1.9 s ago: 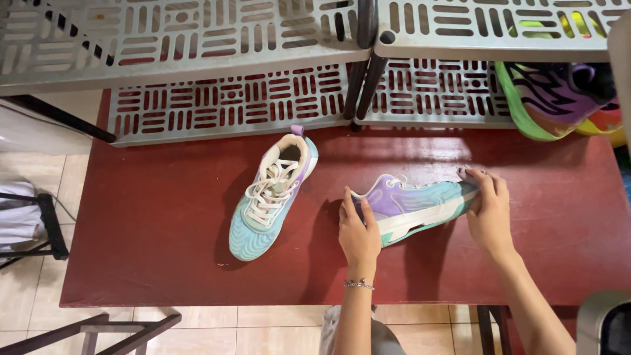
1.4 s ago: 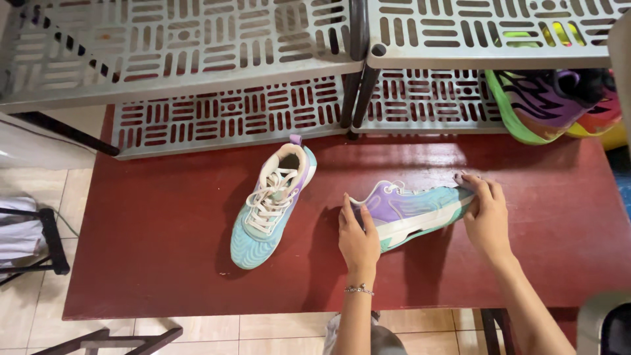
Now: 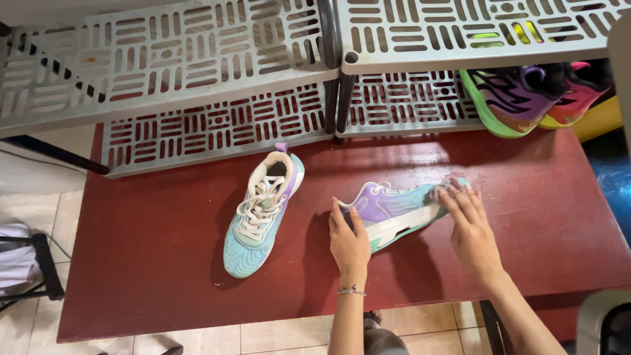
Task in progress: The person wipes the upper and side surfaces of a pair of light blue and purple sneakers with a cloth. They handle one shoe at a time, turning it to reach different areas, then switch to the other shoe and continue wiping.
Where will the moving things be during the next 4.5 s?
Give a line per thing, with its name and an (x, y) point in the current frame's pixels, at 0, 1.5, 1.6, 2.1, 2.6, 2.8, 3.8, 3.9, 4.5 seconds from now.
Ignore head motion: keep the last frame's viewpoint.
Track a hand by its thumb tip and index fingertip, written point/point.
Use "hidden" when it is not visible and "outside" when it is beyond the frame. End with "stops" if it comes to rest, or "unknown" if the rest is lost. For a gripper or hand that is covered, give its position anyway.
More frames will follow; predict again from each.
light blue and purple sneaker: (399, 211) (404, 218) (404, 217) (413, 222) (413, 226) (408, 220) (408, 212) (396, 213) (376, 203)
small grey-purple cloth: (446, 191) (452, 198) (451, 197) (485, 203) (480, 228) (474, 230) (413, 277) (383, 277) (402, 204)
left hand: (353, 208)/(334, 197) (381, 220)/(336, 201) (382, 223)/(336, 202) (391, 237)/(345, 205) (380, 236)/(372, 213) (366, 225)/(365, 206) (402, 222)/(380, 193) (379, 217)/(369, 196) (361, 225)/(349, 216)
right hand: (460, 216)/(443, 191) (456, 225)/(446, 200) (456, 226)/(446, 201) (481, 205)/(486, 194) (467, 231)/(474, 222) (459, 234)/(465, 225) (405, 291)/(417, 272) (387, 288)/(382, 271) (414, 219)/(412, 198)

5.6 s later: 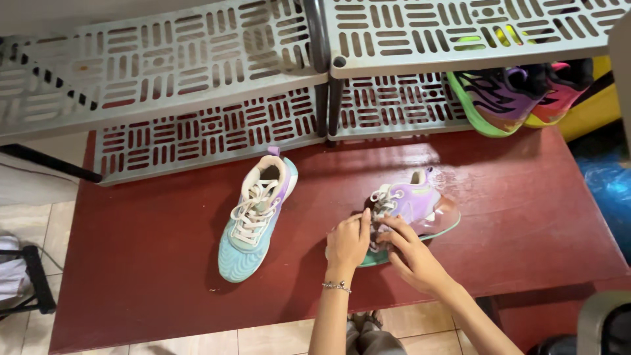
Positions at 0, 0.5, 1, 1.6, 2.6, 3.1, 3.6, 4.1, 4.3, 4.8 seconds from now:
light blue and purple sneaker: (409, 212) (394, 212) (403, 203) (399, 205) (393, 210) (400, 211) (394, 214) stops
small grey-purple cloth: (383, 227) (410, 205) (382, 226) (369, 230) (442, 202) (473, 195) (405, 203) (420, 187) (425, 185) (426, 194)
left hand: (366, 213)/(367, 221) (350, 210)/(352, 221) (344, 210)/(351, 220) (344, 211)/(351, 222) (348, 213)/(349, 221) (348, 213)/(348, 221) (350, 212)/(351, 222) stops
right hand: (391, 254)/(378, 242) (415, 226)/(416, 215) (373, 239)/(375, 228) (364, 246)/(363, 228) (449, 213)/(443, 201) (476, 194)/(475, 189) (403, 208)/(398, 190) (422, 199)/(415, 178) (426, 190)/(425, 175) (429, 201)/(422, 182)

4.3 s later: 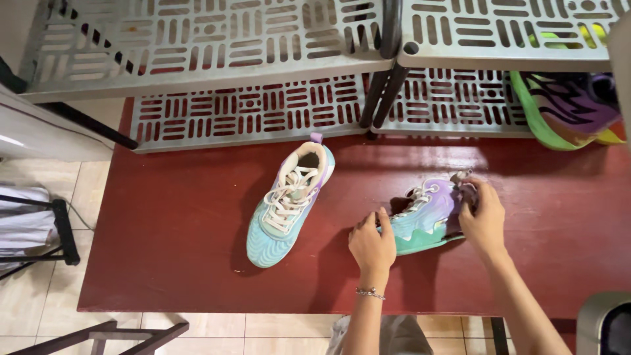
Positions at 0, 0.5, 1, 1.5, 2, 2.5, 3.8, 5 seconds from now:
small grey-purple cloth: (466, 190) (467, 200) (468, 201) (476, 200) (477, 192) (477, 192) (479, 192) (445, 215)
right hand: (467, 195)/(468, 179) (470, 208)/(464, 187) (465, 207)/(462, 189) (468, 201)/(468, 188) (461, 190)/(469, 183) (462, 191)/(468, 184) (462, 190)/(472, 185) (446, 225)/(446, 204)

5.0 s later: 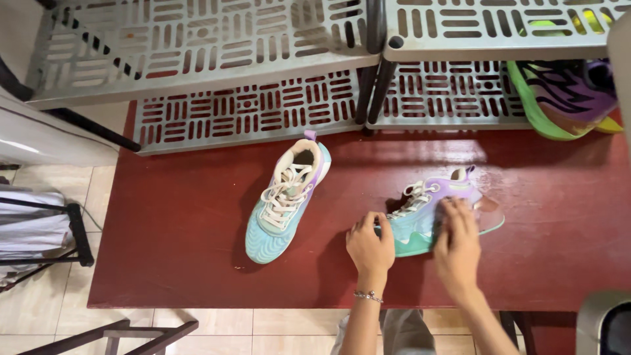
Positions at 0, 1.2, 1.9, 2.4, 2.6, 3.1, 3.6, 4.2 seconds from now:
light blue and purple sneaker: (428, 217) (439, 223) (446, 249) (453, 237) (461, 225) (505, 226) (517, 223) (496, 229)
small grey-purple cloth: (444, 212) (497, 205) (519, 236) (548, 239) (562, 240) (609, 244) (474, 203) (376, 207)
left hand: (382, 216)/(382, 220) (387, 225)/(386, 226) (428, 287)/(409, 238) (416, 258)/(424, 219) (409, 232)/(435, 206) (496, 266)/(494, 205) (431, 217)/(417, 181) (329, 238)/(321, 204)
right hand: (445, 223)/(445, 201) (501, 205)/(501, 194) (513, 224)/(506, 223) (526, 252)/(520, 225) (537, 254)/(533, 232) (601, 239)/(607, 224) (480, 230)/(461, 191) (387, 219)/(363, 196)

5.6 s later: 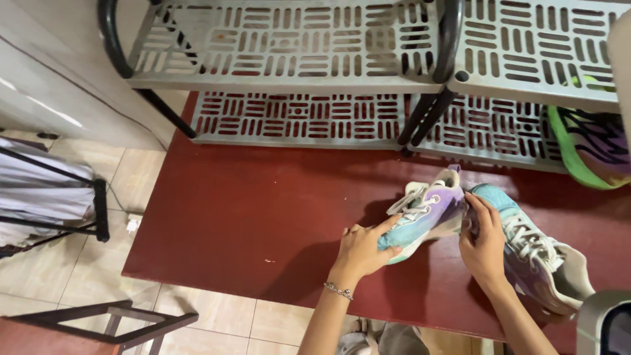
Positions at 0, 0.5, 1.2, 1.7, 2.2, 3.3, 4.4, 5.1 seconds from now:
light blue and purple sneaker: (422, 215) (426, 222) (425, 243) (422, 239) (407, 235) (398, 239) (406, 246) (405, 246)
small grey-purple cloth: (470, 219) (473, 227) (475, 228) (467, 228) (427, 203) (460, 232) (430, 231) (413, 226)
left hand: (398, 251)/(398, 217) (410, 257)/(401, 218) (419, 282)/(409, 247) (415, 291)/(408, 256) (450, 316)/(439, 275) (409, 237)/(400, 200) (409, 246)/(391, 212) (406, 243)/(391, 212)
right hand: (467, 223)/(468, 194) (468, 228)/(476, 205) (444, 231)/(484, 213) (448, 237)/(471, 208) (422, 213)/(421, 188) (452, 229)/(460, 212) (428, 235)/(427, 223) (413, 229)/(415, 217)

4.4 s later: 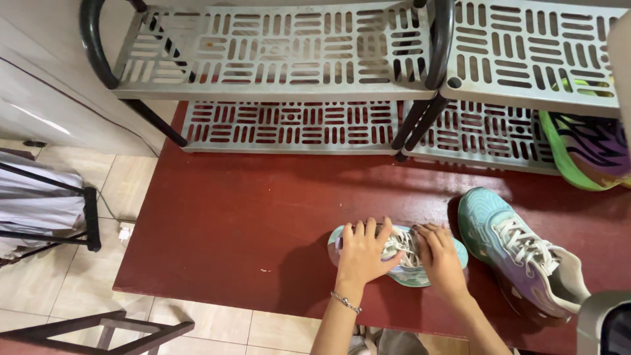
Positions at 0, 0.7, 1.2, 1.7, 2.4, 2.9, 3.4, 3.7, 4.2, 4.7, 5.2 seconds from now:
small grey-purple cloth: (422, 237) (405, 232) (440, 241) (403, 234) (449, 243) (438, 257) (443, 241) (414, 228) (440, 226) (410, 227) (411, 230)
left hand: (401, 252)/(383, 219) (399, 249)/(382, 219) (402, 250)/(384, 217) (396, 241)/(377, 216) stops
right hand: (420, 241)/(419, 229) (405, 235)/(407, 223) (442, 250)/(439, 234) (404, 251)/(408, 230) (454, 272)/(445, 245) (434, 284)/(431, 255) (442, 268)/(442, 244) (419, 247)/(415, 223) (441, 232)/(441, 216) (413, 244)/(406, 223) (418, 248)/(409, 223)

